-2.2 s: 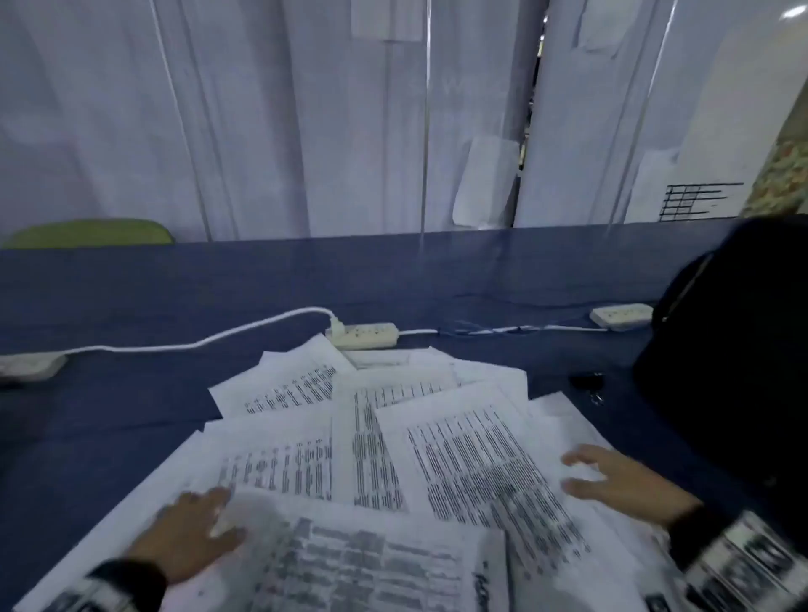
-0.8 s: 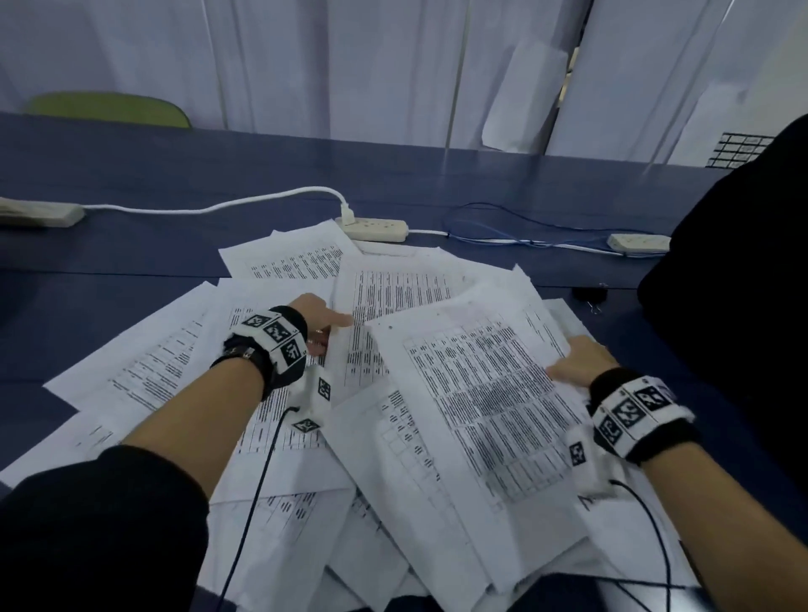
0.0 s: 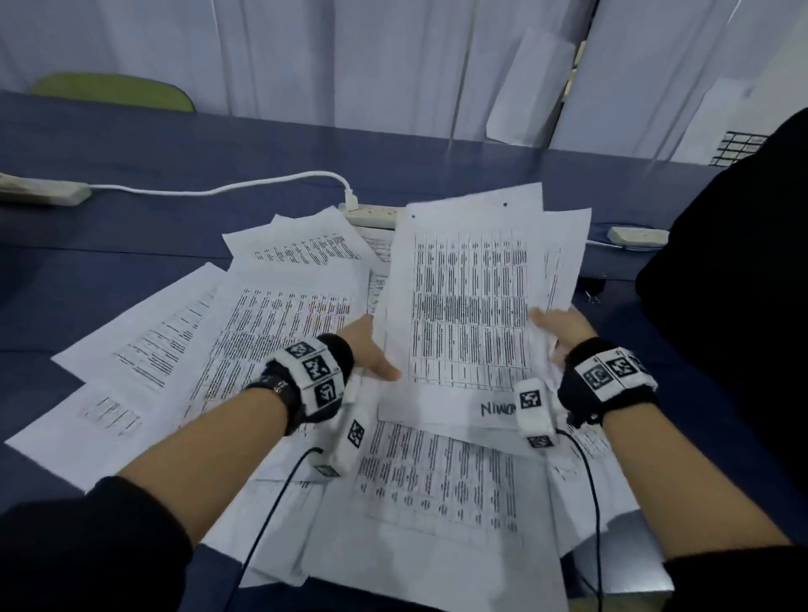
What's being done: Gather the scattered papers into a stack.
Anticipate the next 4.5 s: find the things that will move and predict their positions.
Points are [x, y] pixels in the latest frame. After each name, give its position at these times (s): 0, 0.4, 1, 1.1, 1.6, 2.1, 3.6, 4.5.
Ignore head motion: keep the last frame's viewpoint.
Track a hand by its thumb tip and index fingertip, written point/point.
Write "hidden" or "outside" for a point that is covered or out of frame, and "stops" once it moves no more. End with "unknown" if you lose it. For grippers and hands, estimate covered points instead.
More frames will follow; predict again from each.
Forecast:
bunch of white printed papers: [470, 309] [488, 340] [429, 385] [432, 386] [425, 358] [412, 332] [396, 371] [402, 345]
left hand: [397, 371]/[366, 323] [267, 311]/[237, 289] [310, 346]/[279, 327] [316, 346]/[298, 330] [325, 334]/[305, 329] [324, 323]/[328, 312] [347, 353]/[350, 343] [324, 344]/[320, 336]
right hand: [535, 312]/[546, 317] [563, 329]/[576, 339] [513, 374]/[536, 344] [509, 375]/[536, 340] [536, 346]/[549, 343] [516, 358]/[515, 346] [474, 348]/[460, 331] [507, 371]/[496, 366]

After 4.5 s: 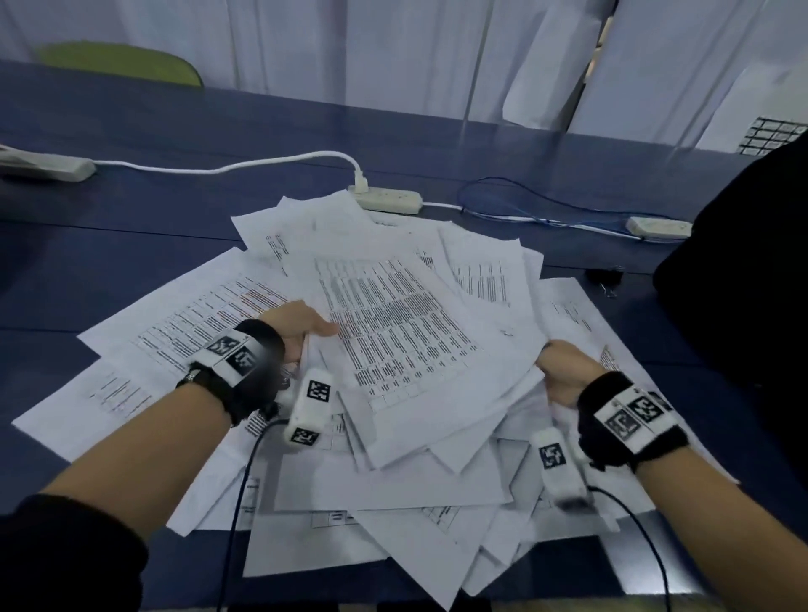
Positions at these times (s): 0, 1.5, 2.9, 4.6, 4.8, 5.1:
bunch of white printed papers: [410, 334] [505, 359] [482, 332] [501, 375] [527, 352] [504, 352]
left hand: [330, 331]/[327, 322] [328, 363]/[317, 313] [300, 345]/[305, 338] [296, 265]/[306, 264] [304, 264]/[299, 268] [364, 296]/[338, 263]
right hand: [516, 363]/[505, 358] [562, 342]/[573, 333] [537, 308]/[540, 308] [547, 350]/[559, 320] [601, 345]/[595, 336] [573, 331]/[572, 325]

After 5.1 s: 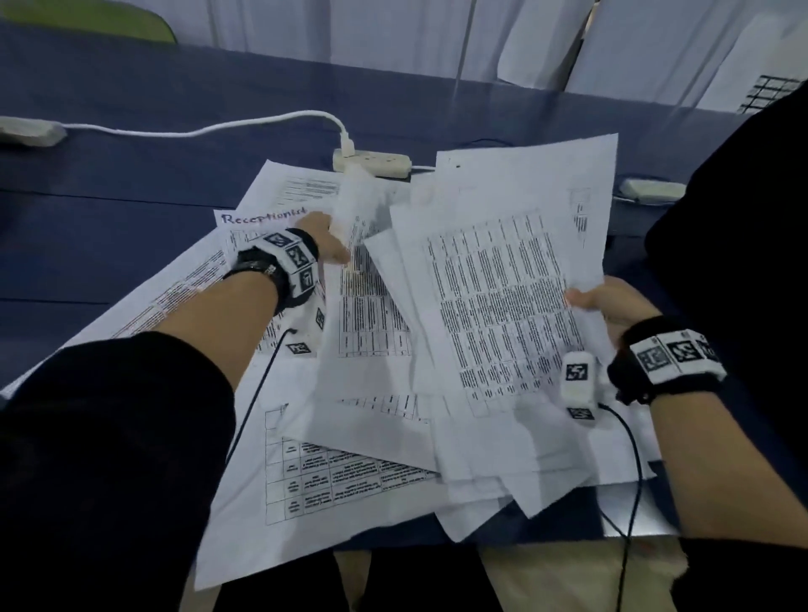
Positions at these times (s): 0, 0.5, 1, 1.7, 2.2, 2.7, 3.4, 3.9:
bunch of white printed papers: [492, 315] [483, 315] [468, 315] [443, 297] [474, 340] [536, 311] [535, 310] [503, 337]
printed sheet headed Receptionist: [259, 233] [259, 233] [259, 233] [259, 233] [311, 292] [279, 318] [296, 381] [217, 311]
left hand: [351, 261]/[324, 228] [343, 334]/[315, 339] [343, 262]/[319, 262] [352, 233]/[355, 245] [291, 274]/[218, 238] [269, 290]/[227, 275] [317, 324]/[307, 301] [199, 285]/[157, 259]
right hand: [561, 294]/[561, 288] [542, 294]/[558, 295] [520, 302]/[532, 300] [511, 293]/[534, 264] [538, 316]/[530, 300] [598, 302]/[599, 305] [589, 300]/[600, 292] [556, 313]/[568, 299]

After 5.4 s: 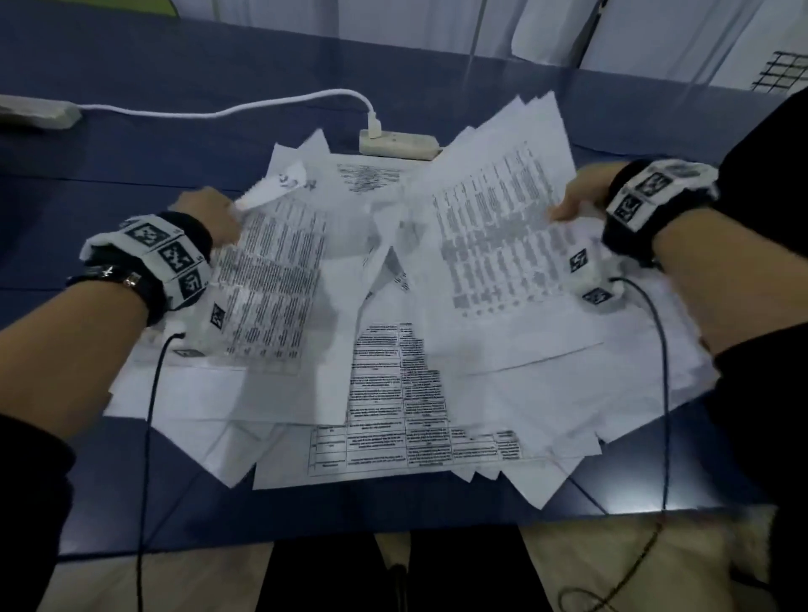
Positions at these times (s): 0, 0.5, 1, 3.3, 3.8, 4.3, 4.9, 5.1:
bunch of white printed papers: [499, 252] [498, 291] [475, 319] [537, 286] [537, 284] [539, 277] [572, 315] [558, 314]
printed sheet headed Receptionist: [265, 278] [276, 182] [430, 278] [557, 243] [582, 241] [578, 240] [568, 277] [553, 282]
left hand: [243, 227]/[225, 236] [236, 183]/[206, 185] [398, 231]/[356, 252] [350, 200]/[338, 189] [355, 223]/[299, 191] [364, 246]/[333, 227] [318, 215]/[305, 220] [330, 213]/[308, 192]
right hand: [555, 214]/[567, 212] [553, 260]/[563, 270] [549, 297]/[548, 295] [609, 277]/[613, 295] [622, 289]/[629, 295] [591, 292]/[588, 292] [648, 289]/[650, 285] [632, 289]/[632, 284]

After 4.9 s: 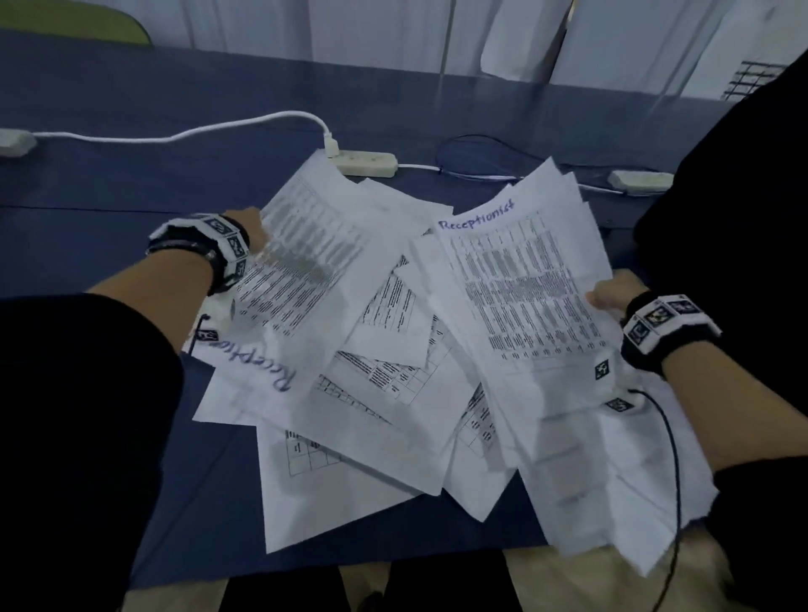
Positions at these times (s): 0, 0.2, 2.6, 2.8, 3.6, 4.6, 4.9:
bunch of white printed papers: [530, 328] [514, 328] [404, 309] [397, 305] [410, 293] [429, 330] [427, 325]
printed sheet headed Receptionist: [520, 290] [505, 297] hidden hidden hidden hidden hidden
left hand: [265, 236]/[252, 241] [276, 233]/[256, 213] [314, 272]/[283, 284] [276, 248]/[266, 272] [301, 234]/[279, 231] [370, 245]/[357, 218] [367, 230]/[381, 222]
right hand: [600, 301]/[605, 296] [584, 302]/[587, 296] [508, 286]/[493, 294] [508, 296]/[497, 297] [527, 286]/[516, 273] [503, 299]/[516, 291] [500, 289]/[509, 288]

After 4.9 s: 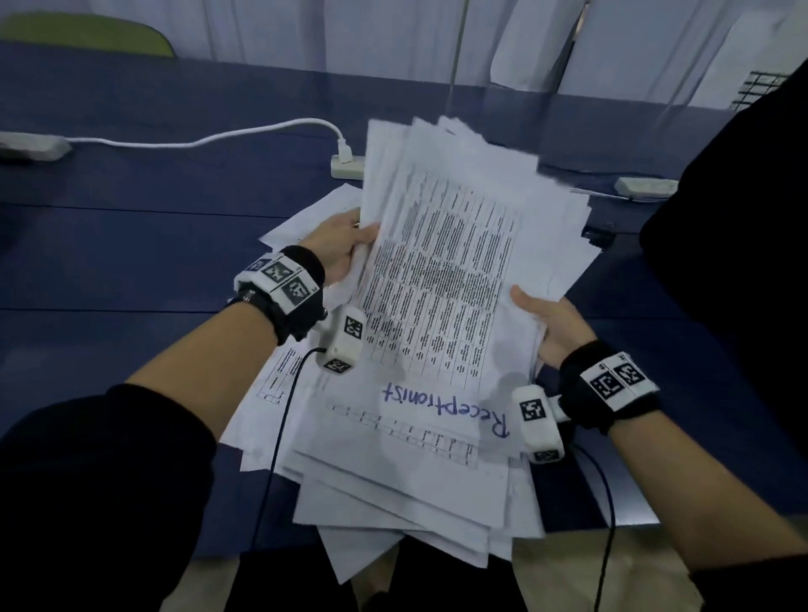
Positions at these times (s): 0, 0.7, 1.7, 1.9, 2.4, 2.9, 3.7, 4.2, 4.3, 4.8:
bunch of white printed papers: [436, 322] [513, 359] [526, 308] [500, 318] [487, 332] [515, 336] [490, 357] [487, 333] [480, 347] [485, 306]
left hand: [380, 230]/[393, 223] [354, 283]/[323, 270] [305, 188]/[301, 188] [387, 227]/[405, 228] [386, 187]/[423, 242] [418, 271]/[410, 269] [370, 347]/[365, 288] [386, 292]/[365, 294] [390, 296]/[379, 310] [371, 263]/[377, 240]
right hand: [506, 287]/[515, 289] [580, 302]/[593, 315] [605, 269]/[581, 273] [560, 265]/[560, 270] [544, 266]/[537, 273] [556, 269]/[562, 266] [562, 307]/[578, 313] [563, 287]/[586, 302] [551, 281]/[575, 297] [583, 265]/[576, 283]

